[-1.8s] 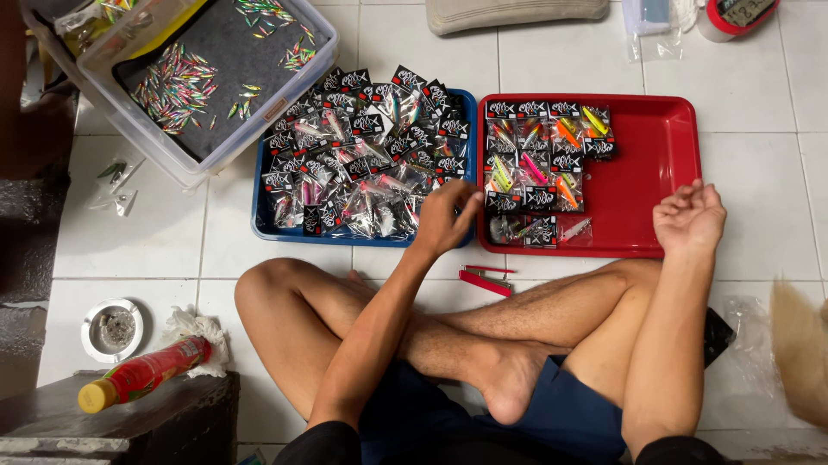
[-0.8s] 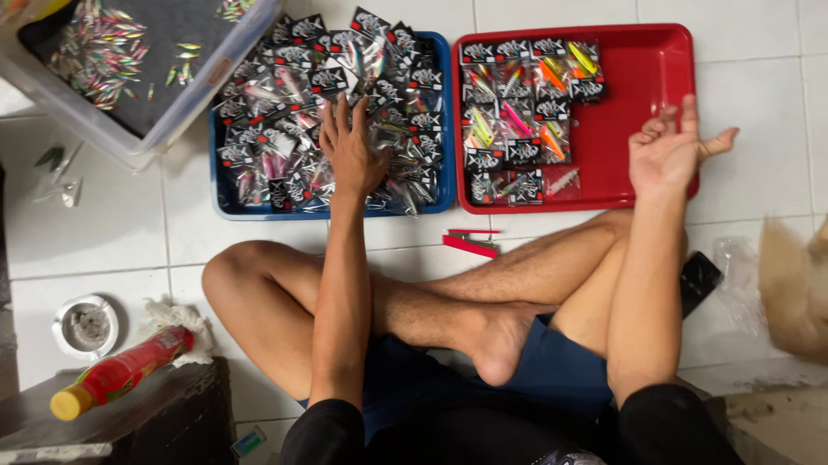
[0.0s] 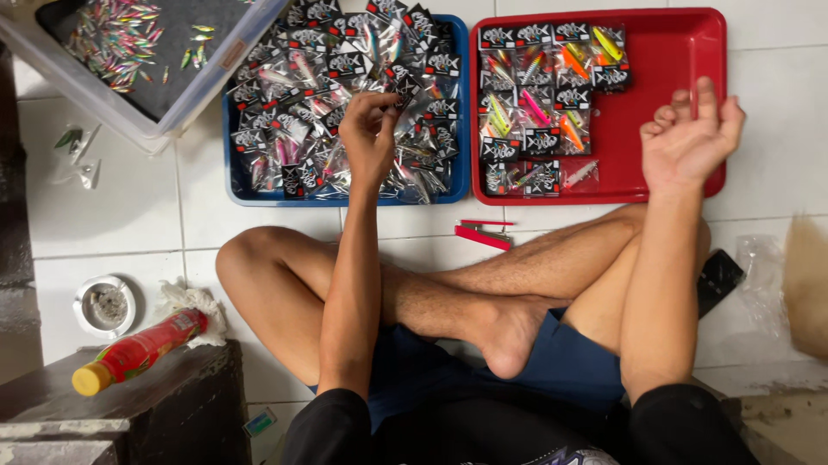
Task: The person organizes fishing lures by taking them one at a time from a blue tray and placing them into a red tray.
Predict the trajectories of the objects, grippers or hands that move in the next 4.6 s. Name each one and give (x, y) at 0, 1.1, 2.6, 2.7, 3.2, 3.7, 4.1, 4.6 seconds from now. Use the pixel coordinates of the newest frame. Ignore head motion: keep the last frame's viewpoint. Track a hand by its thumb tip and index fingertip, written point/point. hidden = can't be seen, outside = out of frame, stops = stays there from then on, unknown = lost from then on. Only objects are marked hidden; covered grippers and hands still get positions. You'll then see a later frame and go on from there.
bagged dark striped lure with black header: hidden (412, 143) (489, 178) (479, 180) (495, 184) (488, 181) (582, 141) (532, 169)
left hand: (391, 113)/(400, 107) (432, 168)/(443, 120) (486, 195)/(468, 192) (474, 199)/(454, 200) (489, 193)/(476, 190) (477, 183)/(472, 177) (454, 170)/(454, 166) (464, 175)/(462, 173)
right hand: (734, 101)/(705, 87) (705, 96)/(681, 85) (545, 182)/(529, 178) (528, 206)/(512, 187) (506, 203)/(507, 193) (508, 195)/(508, 181) (595, 157)/(600, 138) (547, 183)/(551, 167)

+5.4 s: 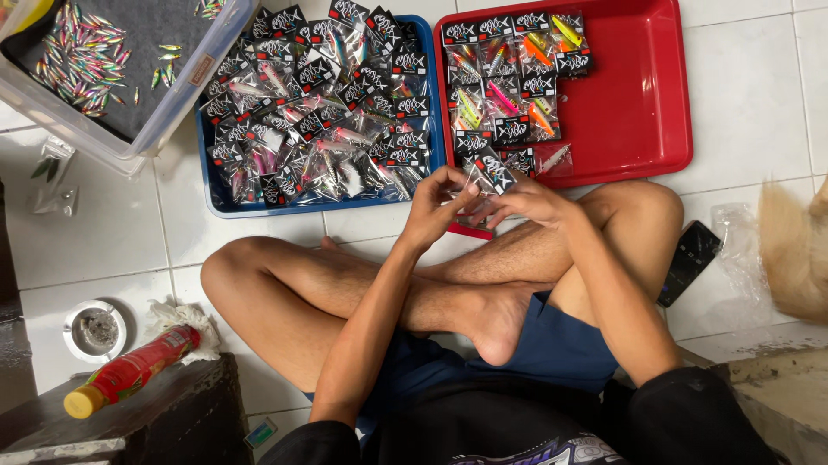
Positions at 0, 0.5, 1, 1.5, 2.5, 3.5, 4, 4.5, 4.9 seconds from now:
bagged dark striped lure with black header: (483, 182) (481, 182) (488, 180) (503, 170) (497, 169) (496, 170) (493, 171) (486, 171) (486, 171)
left hand: (480, 196)/(473, 193) (480, 203)/(468, 182) (465, 195)/(473, 203) (477, 211)/(483, 198) (510, 218)/(503, 195) (512, 213)/(496, 190) (518, 219)/(498, 188) (457, 220)/(448, 182) (389, 213)/(406, 191)
right hand: (483, 201)/(472, 202) (489, 197)/(498, 163) (498, 190)/(488, 166) (513, 173)/(523, 154) (516, 170)/(520, 157) (515, 170)/(521, 160) (514, 180)/(518, 163) (519, 181)/(521, 165) (525, 182)/(525, 164)

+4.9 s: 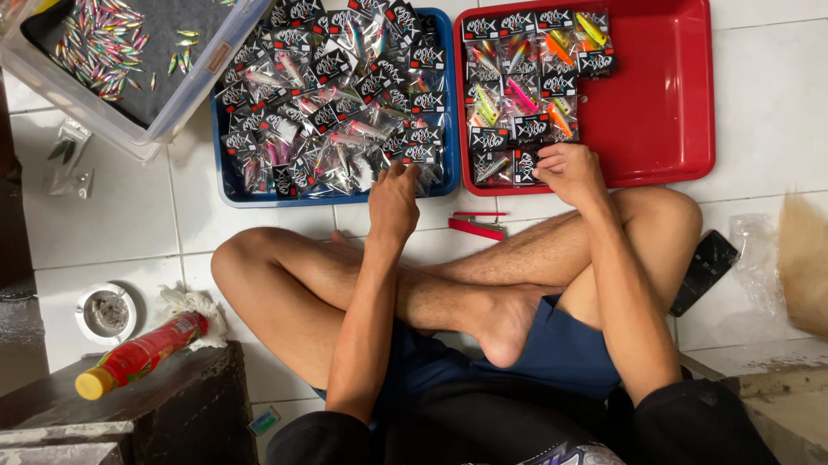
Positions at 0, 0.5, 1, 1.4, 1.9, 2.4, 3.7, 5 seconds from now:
bagged silver-green lure with black header: (411, 165) (436, 151) (510, 166) (518, 168) (510, 167) (507, 166) (505, 169) hidden
bagged dark olive lure with black header: hidden hidden (423, 150) (423, 150) (423, 150) (423, 150) (423, 152) (520, 148)
left hand: (400, 207)/(418, 185) (438, 171)/(439, 159) (494, 194)/(485, 178) (499, 208)/(493, 185) (513, 220)/(500, 198) (521, 224)/(507, 190) (446, 189)/(441, 181) (519, 207)/(505, 198)
right hand: (539, 182)/(541, 163) (519, 182)/(517, 172) (522, 186)/(512, 173) (535, 186)/(538, 164) (534, 179)/(544, 162) (528, 177)/(536, 160) (538, 175)/(546, 165) (514, 171)/(500, 160)

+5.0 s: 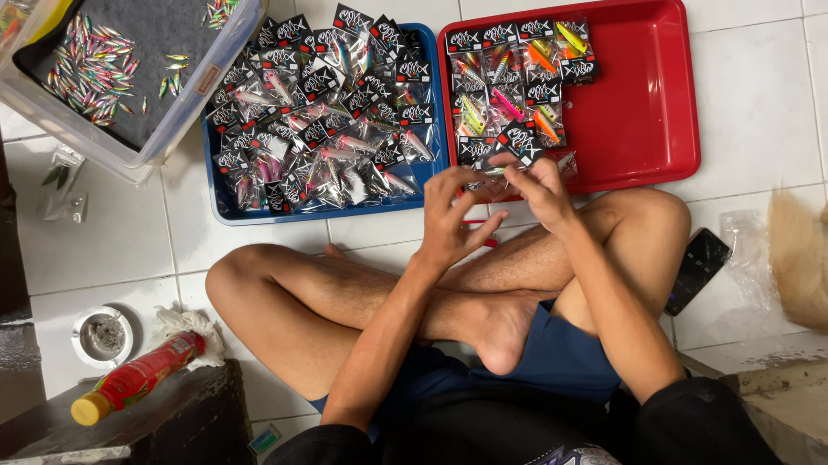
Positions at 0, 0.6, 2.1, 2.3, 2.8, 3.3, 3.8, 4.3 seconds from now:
bagged dark olive lure with black header: (505, 158) (504, 160) (503, 175) stops
left hand: (507, 216)/(493, 207) (483, 192)/(475, 173) (468, 204)/(492, 183) (467, 212)/(488, 192) (482, 219)/(494, 200) (490, 222)/(493, 196) (478, 201)/(472, 183) (464, 187)/(457, 177)
right hand: (502, 180)/(488, 169) (509, 177)/(502, 168) (513, 181)/(520, 160) (509, 180)/(517, 163) (525, 182)/(538, 171) (523, 183)/(532, 172) (619, 245)/(600, 272) outside

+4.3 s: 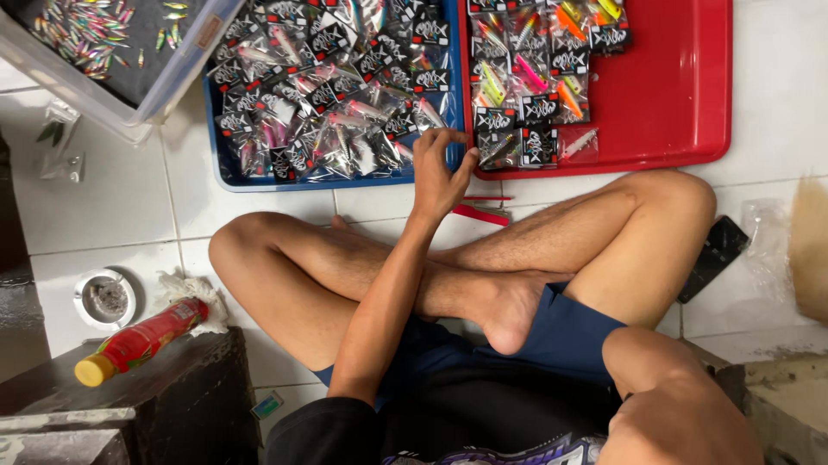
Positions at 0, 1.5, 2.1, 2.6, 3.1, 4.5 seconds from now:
bagged pink-white lure with black header: (430, 103) (412, 107) (469, 130) (496, 134) (497, 135) (552, 148)
left hand: (476, 160)/(469, 149) (437, 110)/(438, 95) (450, 126)/(452, 121) (487, 150)/(479, 141) (480, 144)/(474, 138) (531, 173)/(523, 140)
right hand: outside (636, 104)/(629, 138) (516, 148)/(514, 126) (508, 156)/(527, 124) (520, 150)/(538, 118) (585, 143)/(574, 118)

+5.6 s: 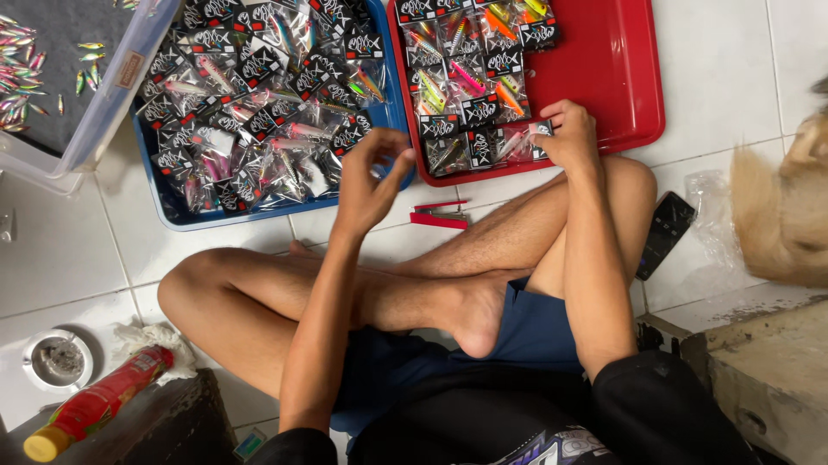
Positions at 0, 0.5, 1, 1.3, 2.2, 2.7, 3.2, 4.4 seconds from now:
bagged pale pink lure with black header: (349, 141) (349, 141) (349, 141) (350, 152) (432, 151) (534, 121) (522, 138) (516, 144)
left hand: (415, 158)/(408, 145) (314, 143)/(313, 145) (369, 181)/(355, 151) (368, 185)/(355, 142) (414, 171)/(396, 148) (432, 173)/(418, 151) (428, 170)/(418, 156) (258, 134)/(221, 122)
right hand: (535, 143)/(543, 117) (537, 148)/(548, 123) (539, 147)/(553, 123) (552, 138)/(567, 116) (459, 166)/(457, 141) (546, 124)/(551, 115) (537, 143)/(550, 130) (536, 136)/(556, 126)

